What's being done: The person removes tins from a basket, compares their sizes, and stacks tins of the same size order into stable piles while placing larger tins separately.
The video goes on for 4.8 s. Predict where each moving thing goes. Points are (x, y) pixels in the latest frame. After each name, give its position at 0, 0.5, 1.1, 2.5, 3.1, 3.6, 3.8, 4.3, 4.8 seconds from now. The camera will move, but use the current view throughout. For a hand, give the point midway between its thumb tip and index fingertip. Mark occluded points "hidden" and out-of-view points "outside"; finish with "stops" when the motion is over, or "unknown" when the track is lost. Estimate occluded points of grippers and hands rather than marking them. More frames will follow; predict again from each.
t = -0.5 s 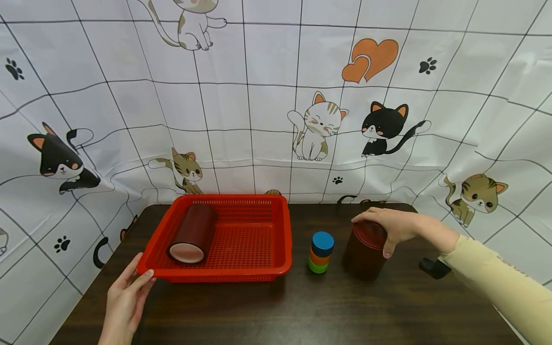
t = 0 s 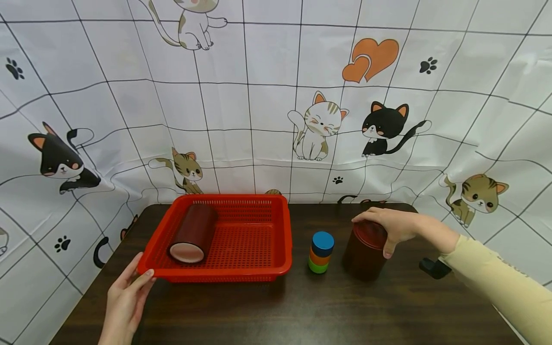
right hand: (364, 237) (364, 238) (359, 234) (283, 198) (243, 197) (218, 210) (208, 217) (195, 231) (191, 235)

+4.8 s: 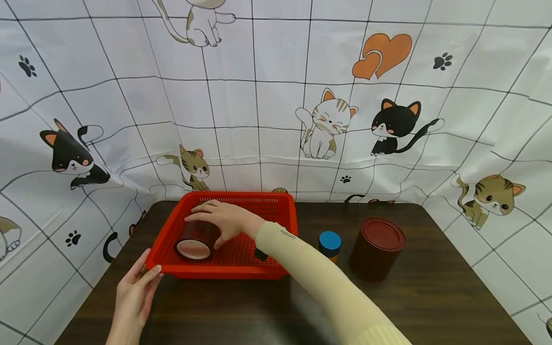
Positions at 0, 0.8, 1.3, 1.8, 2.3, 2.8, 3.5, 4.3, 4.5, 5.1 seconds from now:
dark red tin with white lid: (200, 233) (200, 233) (205, 232) (208, 233) (213, 233) (216, 235) (218, 231) (222, 224) stops
right hand: (198, 233) (191, 242) (197, 243) (201, 245) (204, 247) (204, 250) (200, 240) (208, 224) (210, 224) (211, 220)

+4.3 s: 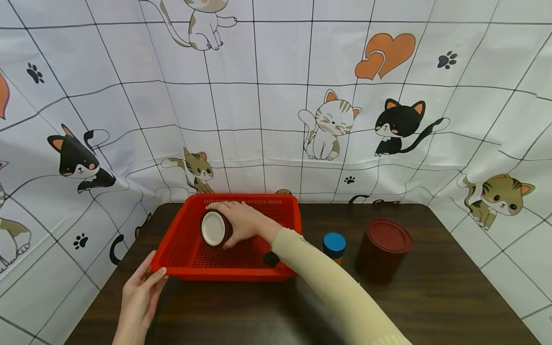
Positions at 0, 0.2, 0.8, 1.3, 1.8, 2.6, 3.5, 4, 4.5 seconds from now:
dark red tin with white lid: (226, 226) (227, 226) (229, 224) (227, 220) (230, 206) (252, 199) (323, 203) (357, 198) (395, 189)
right hand: (212, 226) (214, 225) (215, 222) (215, 215) (220, 199) (249, 181) (325, 181) (362, 178) (402, 170)

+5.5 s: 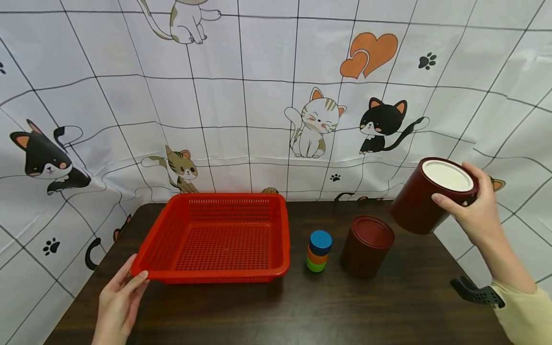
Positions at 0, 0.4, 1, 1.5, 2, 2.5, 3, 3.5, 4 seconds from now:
dark red tin with white lid: (433, 196) (433, 212) (424, 229) (421, 236) (418, 242) (416, 247) stops
right hand: (444, 179) (443, 196) (431, 214) (427, 220) (423, 227) (422, 231) (419, 234) stops

